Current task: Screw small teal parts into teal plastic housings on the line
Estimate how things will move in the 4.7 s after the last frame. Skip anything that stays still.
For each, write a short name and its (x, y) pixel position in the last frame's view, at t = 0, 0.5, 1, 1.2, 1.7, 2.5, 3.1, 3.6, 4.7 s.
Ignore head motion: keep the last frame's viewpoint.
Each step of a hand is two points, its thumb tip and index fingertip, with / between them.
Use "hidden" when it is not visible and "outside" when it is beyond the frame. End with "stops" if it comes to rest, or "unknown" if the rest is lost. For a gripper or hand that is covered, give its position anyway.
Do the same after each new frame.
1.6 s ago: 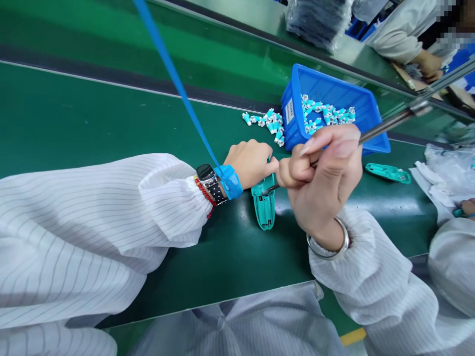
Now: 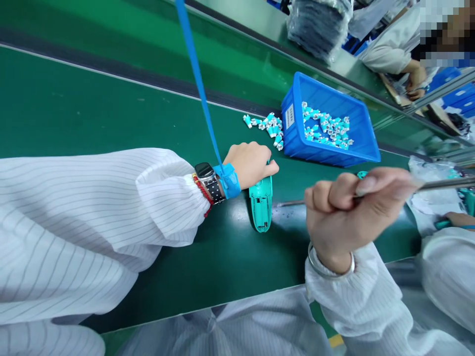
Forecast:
teal plastic housing: (260, 201) (263, 201) (266, 201) (266, 201) (267, 200) (264, 199) (235, 217) (231, 190) (236, 198)
metal rod tool: (371, 194) (361, 230) (348, 237) (343, 233) (333, 225) (340, 202) (266, 146) (261, 154) (299, 184)
left hand: (273, 163)/(261, 168) (273, 163)/(262, 166) (273, 163)/(263, 165) (274, 162)/(263, 164) (273, 162)/(263, 163) (274, 161)/(263, 163) (270, 189)/(262, 186) (263, 177)/(247, 186) (275, 238)/(251, 227)
right hand: (390, 177)/(355, 201) (361, 229)/(332, 242) (360, 237)/(325, 246) (350, 231)/(318, 239) (333, 225)/(307, 241) (333, 195)/(311, 212) (275, 153)/(263, 144) (261, 143)/(250, 140) (281, 203)/(279, 192)

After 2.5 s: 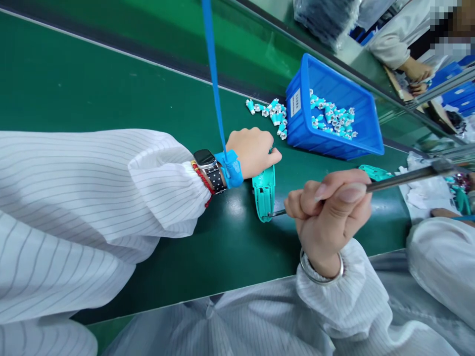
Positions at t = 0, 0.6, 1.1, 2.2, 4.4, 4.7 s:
teal plastic housing: (263, 190) (238, 208) (239, 180) (253, 188) (375, 176) (375, 176)
metal rod tool: (360, 190) (270, 133) (263, 142) (310, 171) hidden (356, 184)
left hand: (278, 150)/(265, 152) (274, 179)/(264, 176) (268, 165)/(250, 175) (283, 228)/(256, 217) outside outside
right hand: (353, 182)/(325, 200) (279, 141)/(267, 131) (263, 130)/(252, 127) (293, 191)/(287, 179) unknown

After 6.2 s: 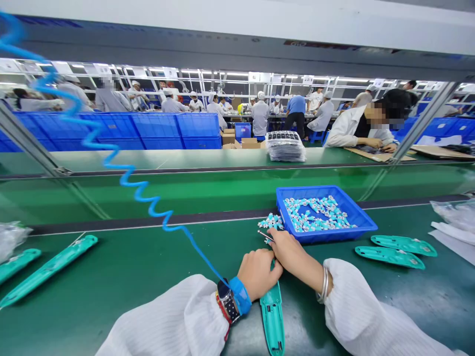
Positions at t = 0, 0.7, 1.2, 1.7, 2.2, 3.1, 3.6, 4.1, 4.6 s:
teal plastic housing: (272, 311) (285, 311) (288, 311) (291, 313) (296, 311) (297, 310) (298, 306) (298, 301) (293, 296)
metal rod tool: (270, 239) (314, 257) (310, 250) (306, 256) (321, 261) (321, 285) (332, 306) outside outside
small dark clip: (276, 348) (289, 326) (286, 323) (285, 322) (279, 325) (281, 337) (281, 337) (309, 353) outside
left hand: (277, 260)/(275, 268) (291, 266)/(284, 269) (292, 263)/(285, 267) (293, 262)/(287, 269) (292, 258)/(288, 266) (291, 258)/(289, 264) stops
right hand: (272, 242)/(267, 238) (323, 251)/(309, 270) (313, 241)/(308, 250) (307, 257)/(293, 249) (323, 255)/(315, 263) (328, 285)/(315, 287) (327, 323)/(313, 321) outside outside

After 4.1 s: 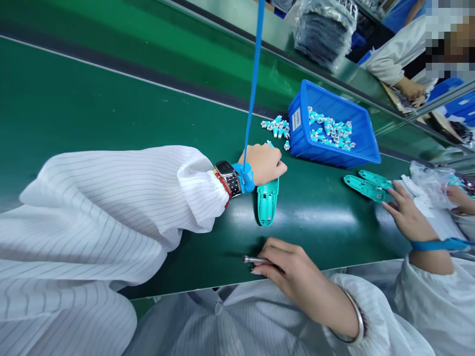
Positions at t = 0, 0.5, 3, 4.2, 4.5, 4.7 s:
teal plastic housing: (267, 197) (263, 193) (240, 178) (258, 186) stops
metal rod tool: (263, 262) (303, 241) hidden (275, 209) (276, 210) (279, 208)
left hand: (279, 162)/(269, 167) (277, 163)/(268, 167) (251, 158)/(250, 164) (272, 154)/(263, 160) stops
right hand: (255, 269)/(259, 275) (279, 232)/(280, 236) unknown

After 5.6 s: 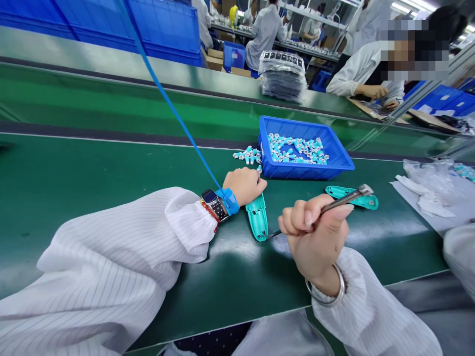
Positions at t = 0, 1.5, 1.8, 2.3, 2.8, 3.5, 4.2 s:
teal plastic housing: (257, 213) (259, 214) (257, 214) (246, 214) (229, 208) (220, 217) (227, 228)
metal rod tool: (321, 211) (315, 201) (309, 201) (261, 174) (257, 175) (256, 177) (285, 202)
small teal and white part: (246, 170) (246, 170) (246, 170) (246, 170) (246, 170) (249, 178) (275, 207)
left hand: (260, 180)/(254, 185) (261, 181)/(256, 185) (264, 178)/(256, 186) (250, 196)/(242, 195) (243, 174)/(240, 183) (249, 189)/(244, 198) (260, 230)/(251, 238)
right hand: (348, 205)/(310, 228) (340, 192)/(308, 215) (332, 192)/(303, 214) (264, 177)/(260, 172) (256, 177)/(254, 177) (249, 181)/(248, 183) (259, 208)/(260, 210)

